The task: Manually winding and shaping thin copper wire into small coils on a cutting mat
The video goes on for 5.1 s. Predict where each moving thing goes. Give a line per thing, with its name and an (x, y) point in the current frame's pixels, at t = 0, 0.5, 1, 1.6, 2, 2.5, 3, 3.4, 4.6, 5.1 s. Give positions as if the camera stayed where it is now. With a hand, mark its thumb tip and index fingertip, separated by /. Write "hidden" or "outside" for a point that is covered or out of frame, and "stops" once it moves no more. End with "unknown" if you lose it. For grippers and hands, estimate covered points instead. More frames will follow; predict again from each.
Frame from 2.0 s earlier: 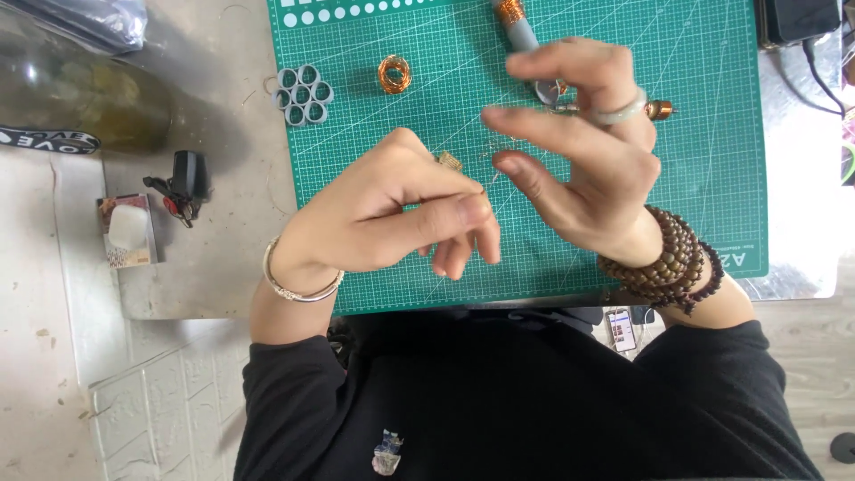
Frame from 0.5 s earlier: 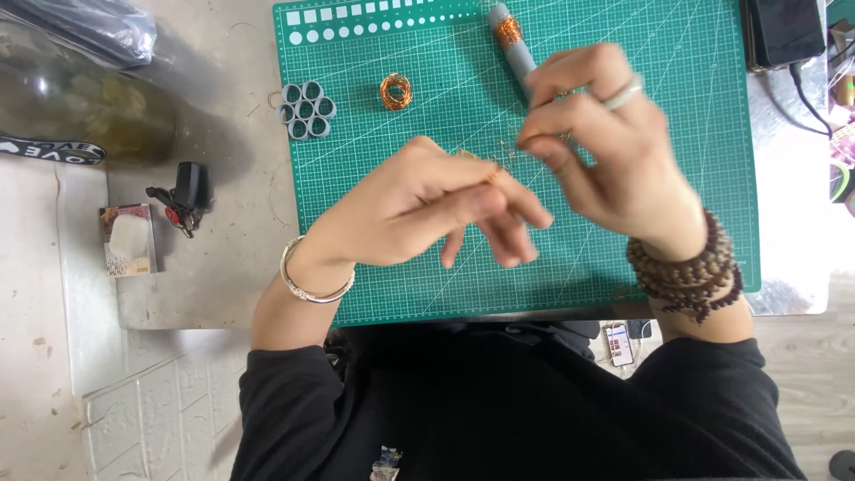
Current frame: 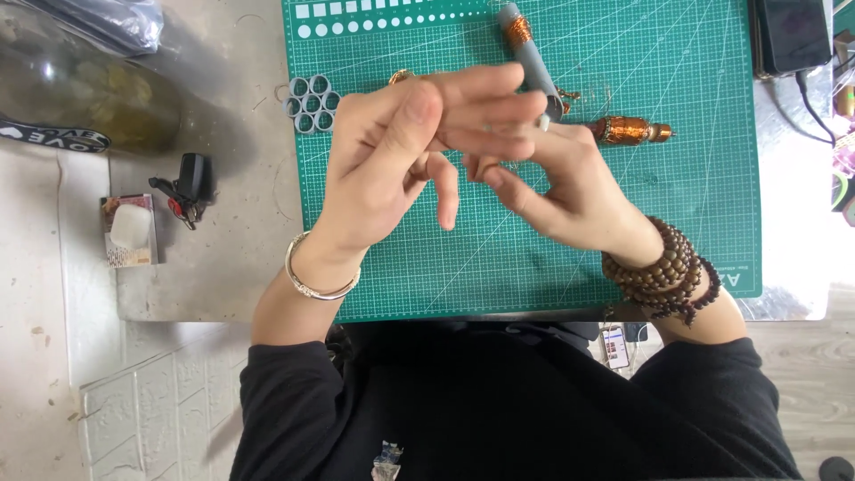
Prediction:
thin copper wire loop with loose strand: (440, 134) (426, 122) (484, 118) (453, 129) (495, 153) (511, 176) (486, 208) (441, 173) (489, 253) (448, 251)
left hand: (423, 100)/(504, 69) (403, 101)/(490, 82) (476, 142)/(538, 72) (470, 155)/(516, 96) (511, 177)/(550, 117) (524, 206)/(566, 160) (492, 243)/(554, 188) (451, 203)/(505, 152) (518, 294)/(570, 229) (502, 291)/(547, 218)
right hand: (487, 171)/(484, 178) (488, 177)/(489, 170) (522, 177)/(531, 191) (498, 193)/(491, 176) (517, 156)/(520, 147) (507, 149)/(516, 169) (512, 152)/(522, 174) (498, 182)/(508, 123) (525, 159)/(525, 175) (541, 137)/(532, 138)

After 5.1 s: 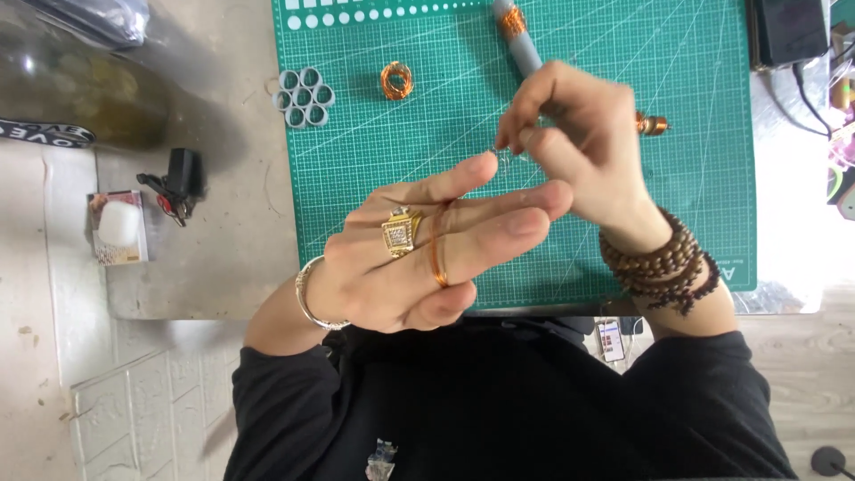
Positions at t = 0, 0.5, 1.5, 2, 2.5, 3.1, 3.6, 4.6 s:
thin copper wire loop with loose strand: (438, 250) (374, 294) (272, 337) (220, 335) (287, 184) (437, 56) (538, 120) (513, 112)
left hand: (493, 290)/(538, 216) (451, 196)/(524, 236) (382, 240)/(446, 299) (321, 213)/(394, 273) (401, 109)/(395, 119) (472, 80)/(504, 17) (531, 152)/(574, 101) (512, 149)/(531, 101)
right hand: (532, 133)/(523, 134) (547, 94)/(550, 100) (563, 53)/(589, 54) (557, 60)/(569, 69) (519, 110)/(510, 28) (499, 150)/(471, 149) (567, 155)/(566, 155) (534, 139)/(531, 140)

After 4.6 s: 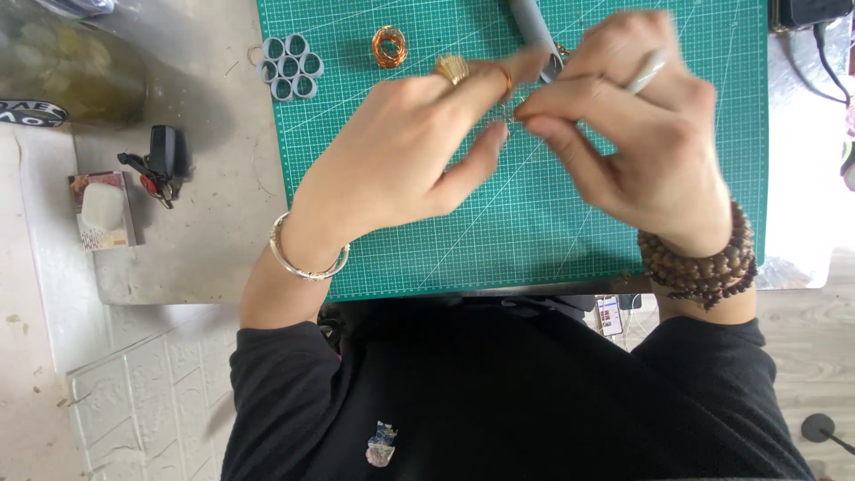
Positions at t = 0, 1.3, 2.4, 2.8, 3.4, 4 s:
thin copper wire loop with loose strand: (505, 80) (454, 72) (467, 43) (478, 63) (469, 72) (455, 85)
left hand: (505, 121)/(524, 67) (486, 112)/(543, 13) (503, 47)/outside (514, 57)/(497, 45) (514, 70)/(508, 41) (510, 57)/(500, 38)
right hand: (528, 109)/(525, 110) (501, 136)/(474, 139) (531, 57)/(526, 45) (522, 59)/(523, 46) (532, 56)/(532, 51) (573, 126)/(545, 137)

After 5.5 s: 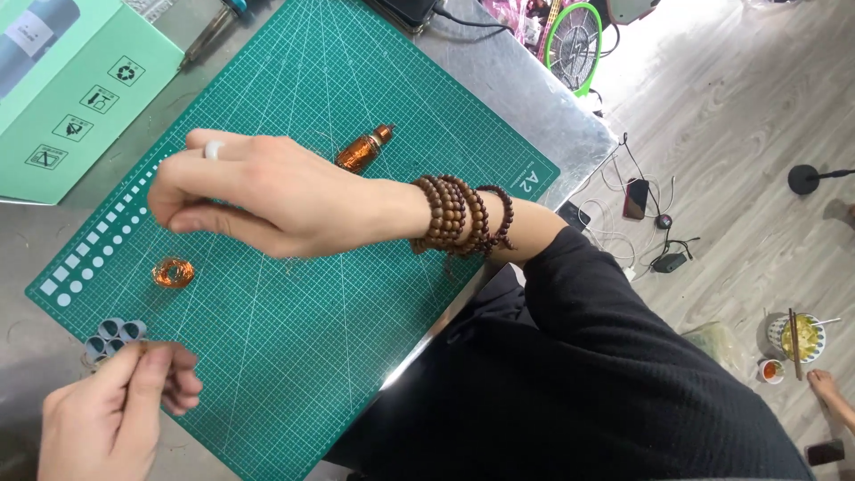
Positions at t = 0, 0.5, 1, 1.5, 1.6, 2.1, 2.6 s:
left hand: (160, 345)/(192, 368) (171, 366)/(199, 402) (211, 368)/(224, 402) (212, 376)/(224, 416) (218, 378)/(229, 421) (230, 379)/(243, 415) (208, 370)/(212, 427)
right hand: (177, 216)/(176, 223) (183, 265)/(126, 273) (215, 358)/(213, 350) (234, 363)/(224, 350) (234, 359)/(230, 347) (240, 359)/(240, 346) (233, 290)/(233, 282)

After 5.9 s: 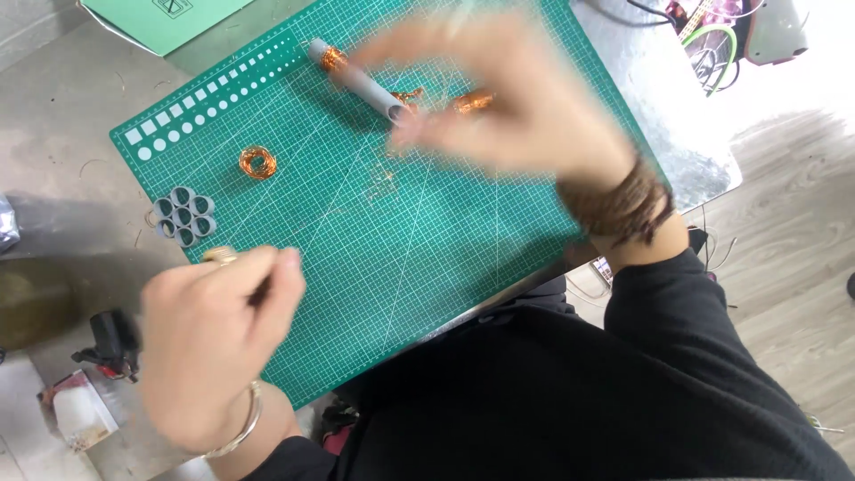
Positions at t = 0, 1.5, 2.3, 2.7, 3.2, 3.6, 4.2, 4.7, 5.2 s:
thin copper wire loop with loose strand: hidden (194, 258) (243, 217) (252, 223) (257, 278) (183, 264) (264, 210) (347, 264) (336, 230)
left hand: (279, 250)/(254, 317) (260, 258)/(242, 189) (270, 221)/(262, 151) (275, 234)/(265, 157) (274, 295)/(286, 210) (219, 262)/(197, 181) (277, 223)/(308, 166) (335, 288)/(370, 284) (326, 258)/(350, 269)
right hand: (363, 193)/(318, 124) (329, 229)/(318, 224) (350, 247)/(327, 253) (339, 265)/(312, 276) (359, 243)/(295, 262) (334, 261)/(313, 266) (360, 256)/(336, 247) (331, 139)/(323, 139) (367, 212)/(358, 199)

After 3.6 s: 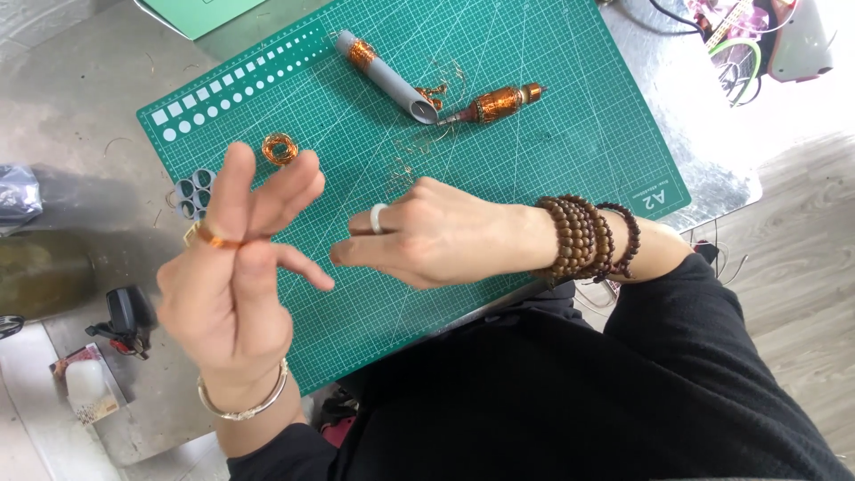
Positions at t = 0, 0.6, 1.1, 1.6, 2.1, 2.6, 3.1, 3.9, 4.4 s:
thin copper wire loop with loose strand: (218, 239) (300, 190) (374, 251) (367, 216) (296, 164) (289, 153) (283, 153) (385, 189) (303, 172)
left hand: (256, 238)/(239, 158) (313, 204)/(344, 151) (365, 271)/(397, 271) (358, 243)/(377, 255) (291, 208)/(347, 139) (289, 189)/(321, 111) (282, 191)/(314, 112) (391, 215)/(392, 211) (300, 210)/(340, 145)
right hand: (359, 248)/(338, 252) (390, 242)/(366, 233) (365, 127)/(357, 126) (398, 200)/(390, 187) (378, 185)/(364, 188) (363, 213)/(353, 211) (357, 210)/(356, 213) (406, 176)/(411, 178) (363, 198)/(364, 191)

